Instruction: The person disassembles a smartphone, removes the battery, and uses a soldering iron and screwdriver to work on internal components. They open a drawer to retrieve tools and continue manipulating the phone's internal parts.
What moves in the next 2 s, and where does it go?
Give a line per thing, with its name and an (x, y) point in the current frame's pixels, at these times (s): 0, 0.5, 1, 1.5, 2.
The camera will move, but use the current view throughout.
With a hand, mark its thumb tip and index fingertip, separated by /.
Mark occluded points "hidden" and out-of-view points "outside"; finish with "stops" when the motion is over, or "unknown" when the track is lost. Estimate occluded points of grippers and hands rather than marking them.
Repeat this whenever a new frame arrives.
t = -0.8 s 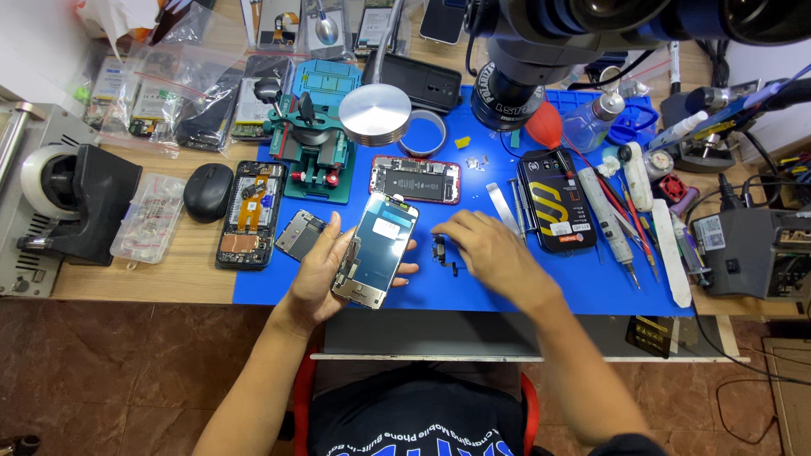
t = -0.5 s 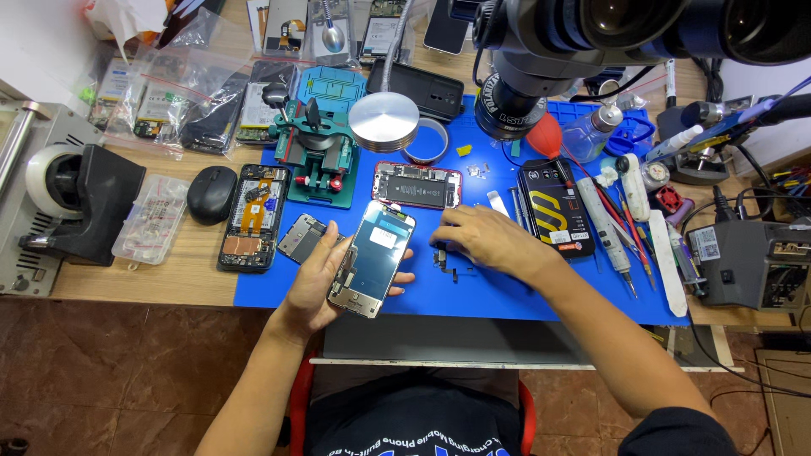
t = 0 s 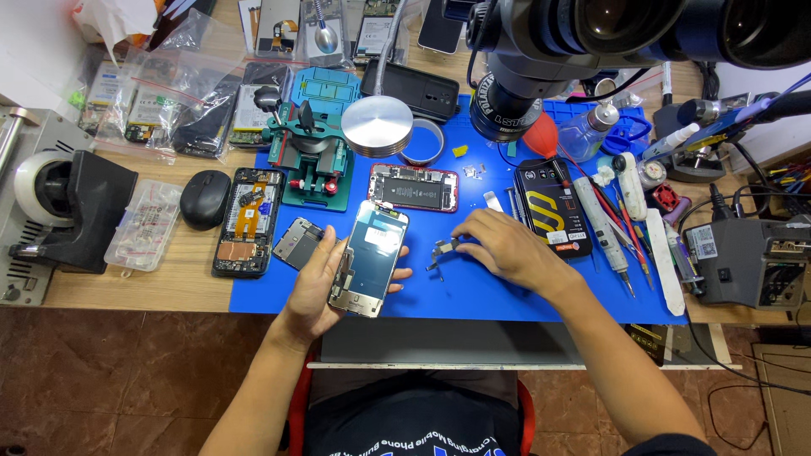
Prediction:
phone screen assembly with white label: (369, 258) (418, 262) (434, 286) (433, 286) (436, 292)
small earpiece speaker flex cable: (444, 250) (460, 248) (442, 243) stops
left hand: (332, 226)/(386, 228) (397, 247)/(414, 235) (405, 258)/(434, 237) (404, 258)/(435, 240) (403, 261)/(432, 244)
right hand: (456, 247)/(456, 236) (471, 259)/(469, 244) (459, 252)/(456, 237) (456, 252)/(453, 238) (452, 255)/(450, 234)

